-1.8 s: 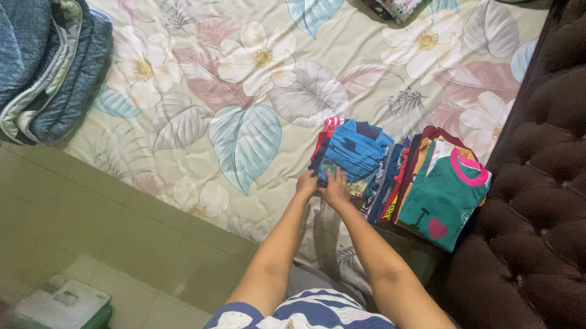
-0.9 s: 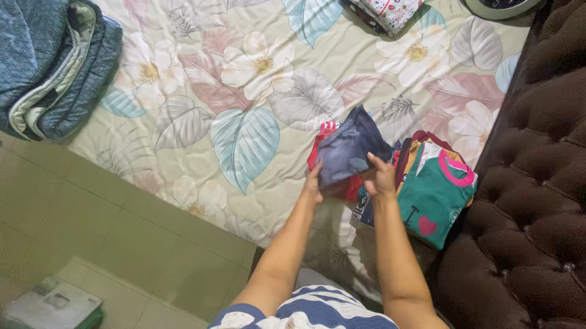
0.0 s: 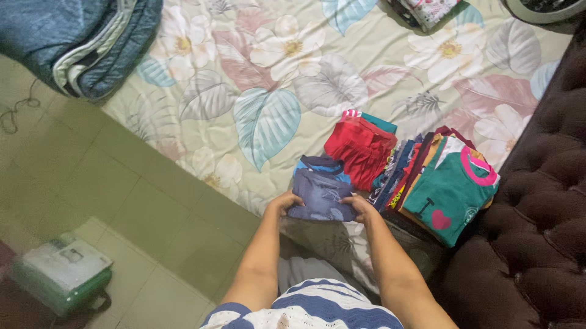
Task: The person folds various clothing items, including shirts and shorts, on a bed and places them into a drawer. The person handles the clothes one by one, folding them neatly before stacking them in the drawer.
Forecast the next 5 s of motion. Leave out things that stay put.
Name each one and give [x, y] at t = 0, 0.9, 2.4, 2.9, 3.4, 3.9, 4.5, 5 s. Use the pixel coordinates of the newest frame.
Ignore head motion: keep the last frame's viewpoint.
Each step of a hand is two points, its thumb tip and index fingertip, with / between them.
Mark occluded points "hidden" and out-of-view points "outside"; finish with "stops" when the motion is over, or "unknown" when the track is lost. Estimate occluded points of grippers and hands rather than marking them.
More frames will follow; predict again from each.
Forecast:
folded navy shorts and blue shirt bundle: [322, 190] [283, 245] outside outside outside outside outside outside
left hand: [305, 204]/[307, 188] [270, 259]/[261, 230] outside outside outside outside outside outside
right hand: [336, 200]/[333, 196] [309, 234]/[301, 225] outside outside outside outside outside outside

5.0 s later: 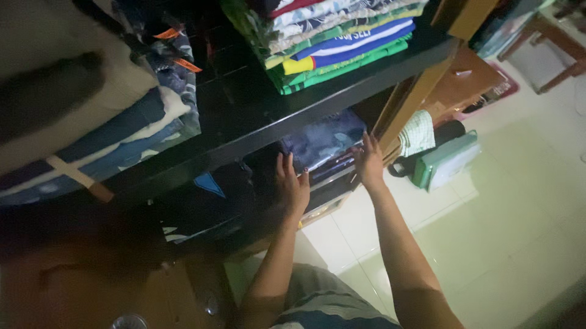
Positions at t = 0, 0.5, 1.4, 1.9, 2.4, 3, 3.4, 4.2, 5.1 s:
left hand: [307, 171]/[291, 154] [364, 194]/[355, 169] outside outside outside outside outside outside outside
right hand: [354, 148]/[366, 131] [386, 195]/[402, 182] outside outside outside outside outside outside outside

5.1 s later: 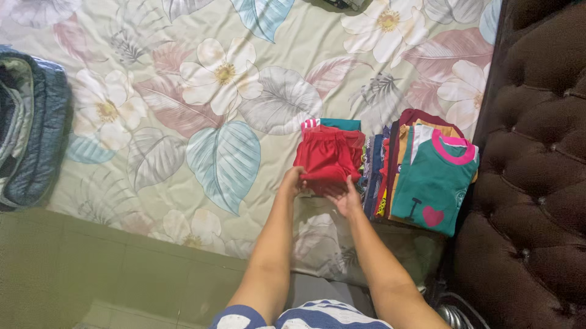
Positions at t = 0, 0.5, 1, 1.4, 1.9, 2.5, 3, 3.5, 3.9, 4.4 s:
red shorts: [327, 161] [322, 172] [321, 185] [312, 207] [286, 278] outside outside outside outside outside
left hand: [306, 170]/[304, 171] [302, 182]/[302, 181] [302, 186]/[305, 180] [291, 212]/[293, 200] [266, 284]/[261, 261] outside outside outside outside outside
right hand: [351, 173]/[336, 179] [334, 174]/[335, 170] [340, 195]/[336, 180] [335, 217]/[328, 203] [315, 276]/[301, 258] outside outside outside outside outside

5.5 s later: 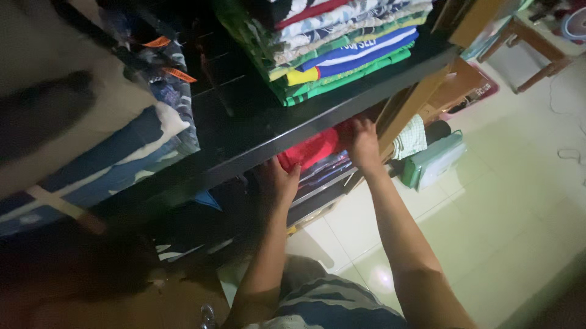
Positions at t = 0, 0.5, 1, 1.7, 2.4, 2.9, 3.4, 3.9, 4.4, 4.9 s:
red shorts: [313, 146] [325, 128] stops
left hand: [301, 165]/[280, 148] [330, 176]/[315, 151] [414, 221]/[414, 193] outside outside outside outside outside outside outside
right hand: [350, 137]/[353, 119] [353, 182]/[364, 163] [420, 231]/[438, 217] outside outside outside outside outside outside outside

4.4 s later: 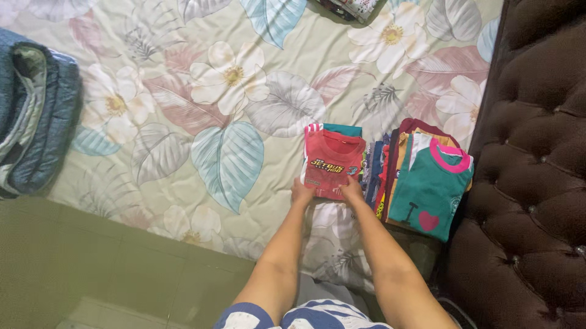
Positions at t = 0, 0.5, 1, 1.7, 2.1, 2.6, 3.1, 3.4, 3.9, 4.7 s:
coral sleeveless printed shirt: [331, 164] [318, 164] [317, 156] [320, 187] [325, 245] [318, 299] outside outside outside outside
left hand: [316, 186]/[298, 177] [291, 183]/[282, 175] [297, 175]/[290, 170] [298, 189]/[298, 187] [305, 250]/[306, 229] [308, 321]/[282, 292] outside outside outside outside
right hand: [336, 182]/[348, 169] [330, 182]/[339, 174] [334, 178]/[345, 178] [337, 204]/[331, 187] [346, 256]/[333, 233] [344, 294]/[321, 280] outside outside outside outside

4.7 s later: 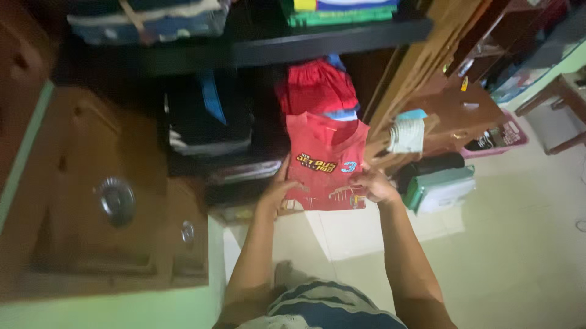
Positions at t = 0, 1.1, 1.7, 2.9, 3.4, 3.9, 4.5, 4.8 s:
coral sleeveless printed shirt: [324, 163] [317, 100] [325, 86] hidden hidden hidden hidden hidden
left hand: [300, 184]/[291, 151] [299, 108]/[295, 98] [325, 128]/[326, 106] [458, 320]/[487, 315] outside outside outside outside
right hand: [353, 181]/[348, 159] [346, 106]/[346, 100] [354, 139]/[368, 128] outside outside outside outside outside

